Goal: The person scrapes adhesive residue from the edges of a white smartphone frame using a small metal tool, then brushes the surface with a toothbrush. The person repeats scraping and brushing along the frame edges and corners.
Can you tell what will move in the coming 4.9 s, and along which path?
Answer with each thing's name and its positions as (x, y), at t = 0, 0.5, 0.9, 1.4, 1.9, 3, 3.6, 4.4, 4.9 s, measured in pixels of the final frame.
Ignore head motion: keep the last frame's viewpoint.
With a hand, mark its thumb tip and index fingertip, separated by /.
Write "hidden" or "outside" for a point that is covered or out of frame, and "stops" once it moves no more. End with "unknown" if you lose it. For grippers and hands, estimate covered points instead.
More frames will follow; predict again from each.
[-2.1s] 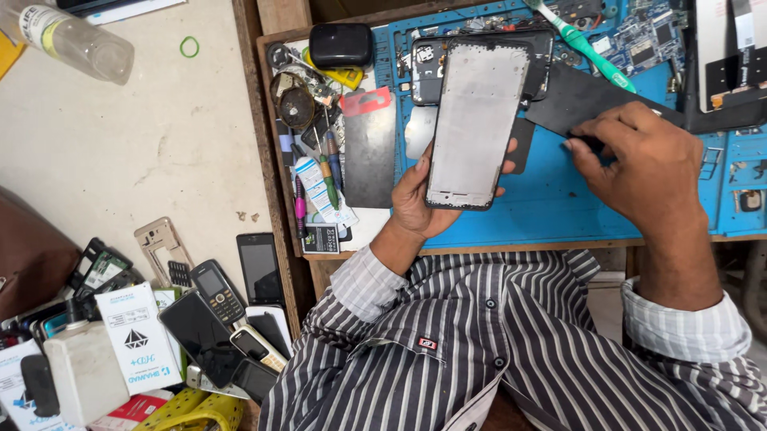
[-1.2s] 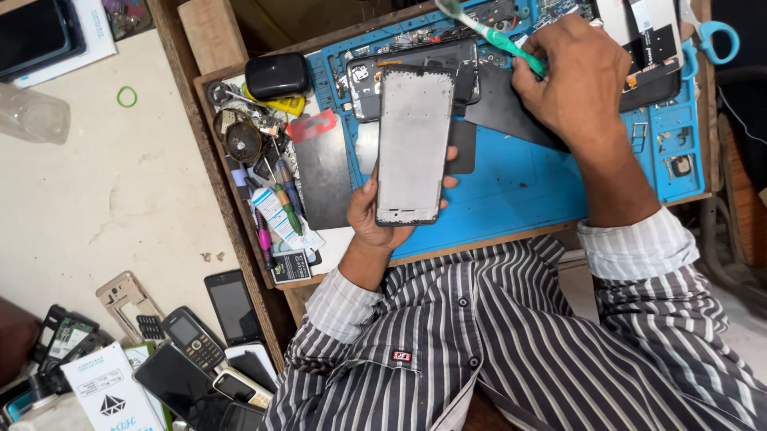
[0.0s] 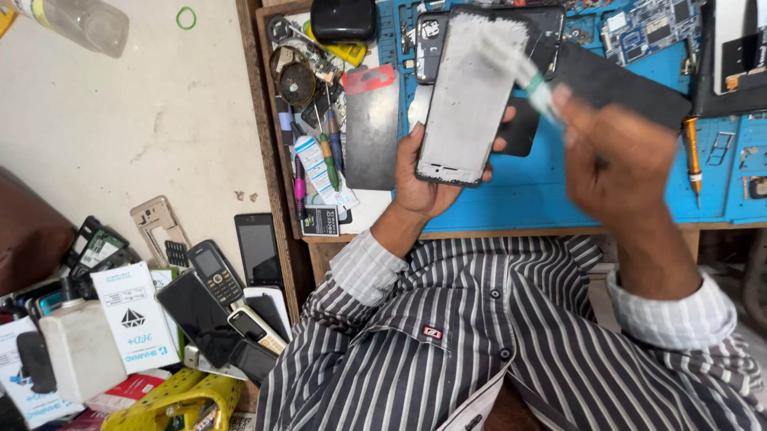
white smartphone frame with black edges: (472, 98) (484, 104) (490, 94) (411, 79) (451, 82) (433, 64) (437, 71) (423, 66) (457, 95)
green and white toothbrush: (535, 86) (520, 79) (516, 88) (488, 162) (515, 103) (440, 133) (443, 161) (538, 154) (546, 90)
left hand: (413, 125)/(477, 98) (436, 132)/(489, 105) (431, 126)/(480, 95) (366, 102)/(417, 62) (399, 106)/(456, 76) (381, 95)/(441, 61) (383, 101)/(444, 68) (368, 103)/(431, 58) (411, 131)/(451, 72)
right hand: (571, 127)/(553, 96) (550, 124)/(533, 89) (542, 130)/(532, 101) (517, 178)/(484, 162) (546, 143)/(533, 111) (488, 159)/(454, 138) (486, 191)/(455, 164) (556, 168)/(550, 144) (565, 113)/(562, 84)

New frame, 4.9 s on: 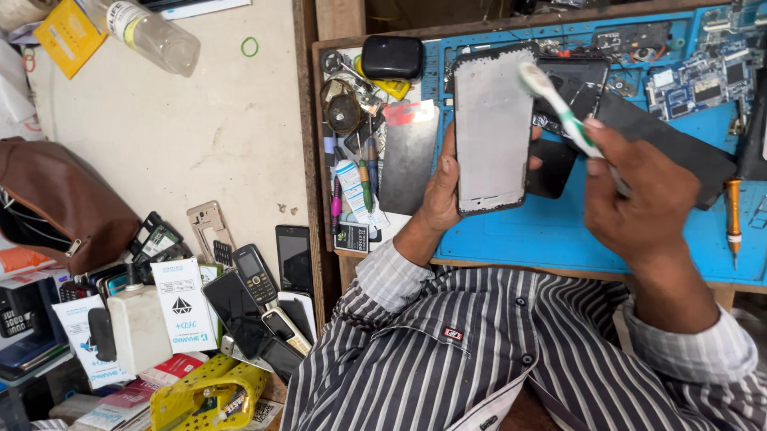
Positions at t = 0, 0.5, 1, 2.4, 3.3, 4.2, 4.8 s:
white smartphone frame with black edges: (494, 129) (497, 130) (455, 109) (431, 116) (447, 118) (452, 115) (444, 113)
green and white toothbrush: (578, 131) (583, 100) (538, 207) (504, 220) (620, 160) (613, 167) (661, 157)
left hand: (450, 157)/(490, 108) (489, 174)/(492, 107) (461, 154)/(441, 95) (439, 152)/(408, 96) (418, 158)/(448, 100) (415, 151)/(451, 95) (397, 133)/(462, 99)
right hand: (595, 152)/(592, 126) (613, 124)/(595, 99) (569, 222)/(547, 204) (543, 239)/(530, 222) (634, 195)/(633, 174) (630, 197)/(639, 177) (679, 193)/(687, 184)

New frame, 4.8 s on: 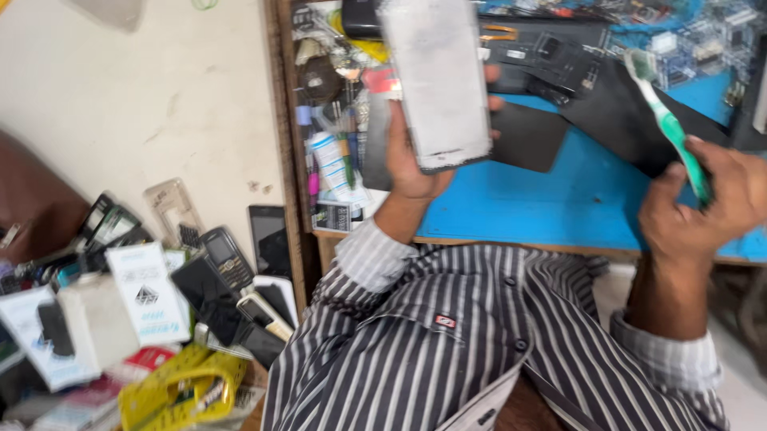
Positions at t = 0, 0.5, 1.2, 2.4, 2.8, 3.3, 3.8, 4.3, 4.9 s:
white smartphone frame with black edges: (436, 78) (429, 79) (441, 77) (487, 136) (514, 155) (518, 162) (521, 164) (519, 169) (513, 166)
green and white toothbrush: (671, 127) (705, 86) (632, 81) stops
orange metal precision screwdriver: (725, 190) (725, 190) (725, 190) (651, 177) (547, 145) (558, 150) (576, 144) (581, 164) (580, 244)
left hand: (383, 102)/(456, 61) (387, 109)/(436, 58) (420, 123)/(451, 70) (402, 116)/(511, 96) (458, 124)/(520, 119) (462, 130)/(528, 122) (463, 146)/(519, 122) (526, 156)/(539, 151) (519, 145)/(538, 128)
right hand: (682, 165)/(691, 154) (696, 138)/(700, 127) (743, 189)/outside (643, 165)/(647, 146) (525, 123)/(535, 111) (535, 127)/(545, 120) (551, 118)/(565, 110) (566, 143)/(573, 136) (568, 226)/(577, 225)

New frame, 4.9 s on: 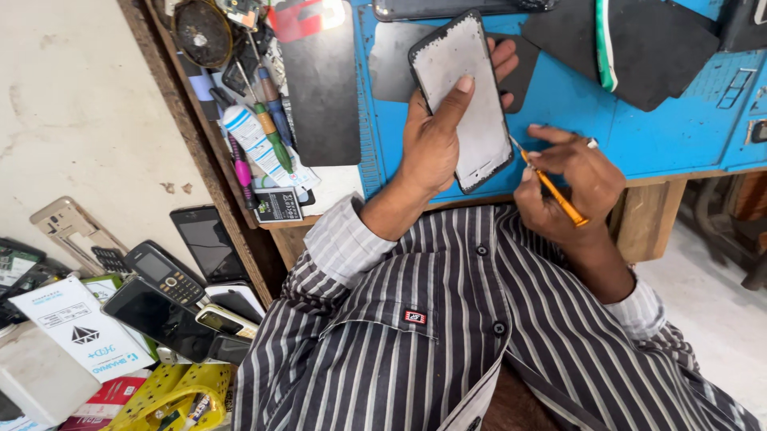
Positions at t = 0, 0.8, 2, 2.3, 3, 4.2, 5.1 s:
white smartphone frame with black edges: (463, 103) (461, 102) (456, 106) (463, 108) (464, 106) (443, 100) (428, 97)
orange metal precision screwdriver: (548, 183) (551, 198) (540, 138) (522, 74) (555, 175) (529, 184) (542, 155)
left hand: (466, 77)/(486, 46) (468, 82)/(479, 46) (467, 91)/(480, 57) (474, 94)/(485, 79) (476, 92)/(488, 65) (442, 110)/(474, 71) (447, 94)/(456, 61)
right hand: (534, 166)/(544, 164) (534, 180)/(539, 174) (518, 124)/(523, 109) (500, 59)/(509, 50) (525, 157)/(531, 149) (504, 163)/(512, 162) (517, 141)/(529, 138)

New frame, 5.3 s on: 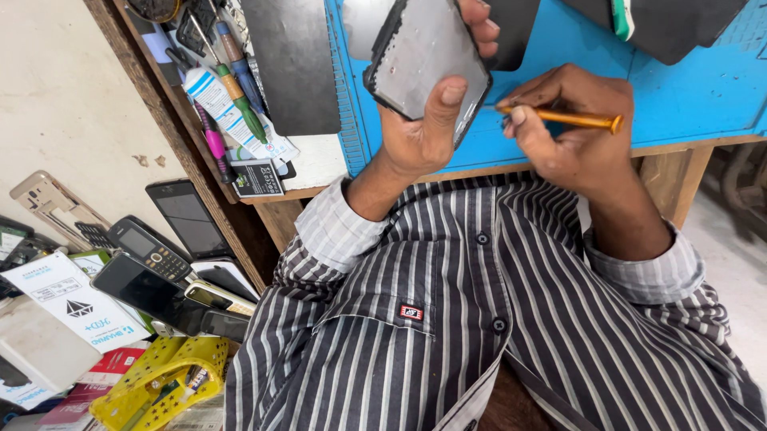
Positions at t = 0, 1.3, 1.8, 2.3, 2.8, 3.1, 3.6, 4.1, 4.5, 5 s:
white smartphone frame with black edges: (431, 57) (420, 64) (465, 60) (476, 77) (455, 67) (473, 68) (471, 69) (481, 69) (470, 65) (479, 65)
orange metal precision screwdriver: (552, 116) (515, 145) (482, 195) (514, 106) (459, 206) (507, 81) (486, 146) (534, 59) (580, 51) (503, 75)
left hand: (457, 93)/(467, 16) (352, 86)/(449, 23) (407, 1)/outside outside/(514, 16) (412, 1)/outside outside/(485, 0) (428, 1)/outside (424, 17)/(476, 12) (391, 19)/outside (396, 25)/(463, 14)
right hand: (518, 98)/(526, 107) (482, 145)/(490, 142) (443, 194)/(447, 187) (474, 86)/(464, 82) (424, 178)/(424, 176) (469, 76)/(469, 64) (440, 137)/(446, 128) (486, 8)/(513, 9) (521, 34)/outside (476, 49)/(498, 33)

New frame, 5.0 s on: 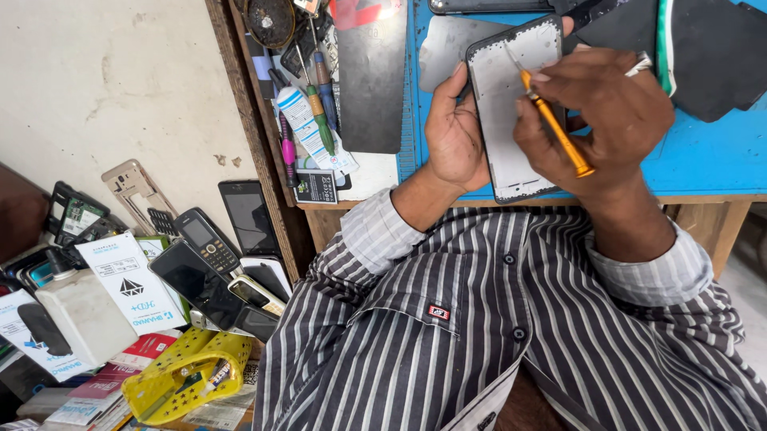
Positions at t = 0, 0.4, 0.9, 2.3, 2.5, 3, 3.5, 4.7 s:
white smartphone frame with black edges: (524, 109) (524, 111) (523, 113) (520, 113) (521, 115) (521, 113) (520, 118) (513, 122)
orange metal precision screwdriver: (548, 115) (538, 116) (529, 130) (597, 94) (587, 91) (589, 87) (591, 106) (584, 113)
left hand: (455, 71)/(514, 67) (457, 73)/(514, 67) (457, 77)/(516, 75) (509, 81)/(534, 66) (510, 82)/(535, 65) (510, 88)/(536, 65) (517, 91)/(544, 63) (513, 101)/(514, 47)
right hand: (526, 93)/(547, 81) (513, 91)/(532, 82) (499, 108)/(511, 98) (561, 60)/(577, 55) (553, 60)/(571, 55) (553, 57)/(574, 54) (557, 82)/(574, 80) (543, 93)/(560, 80)

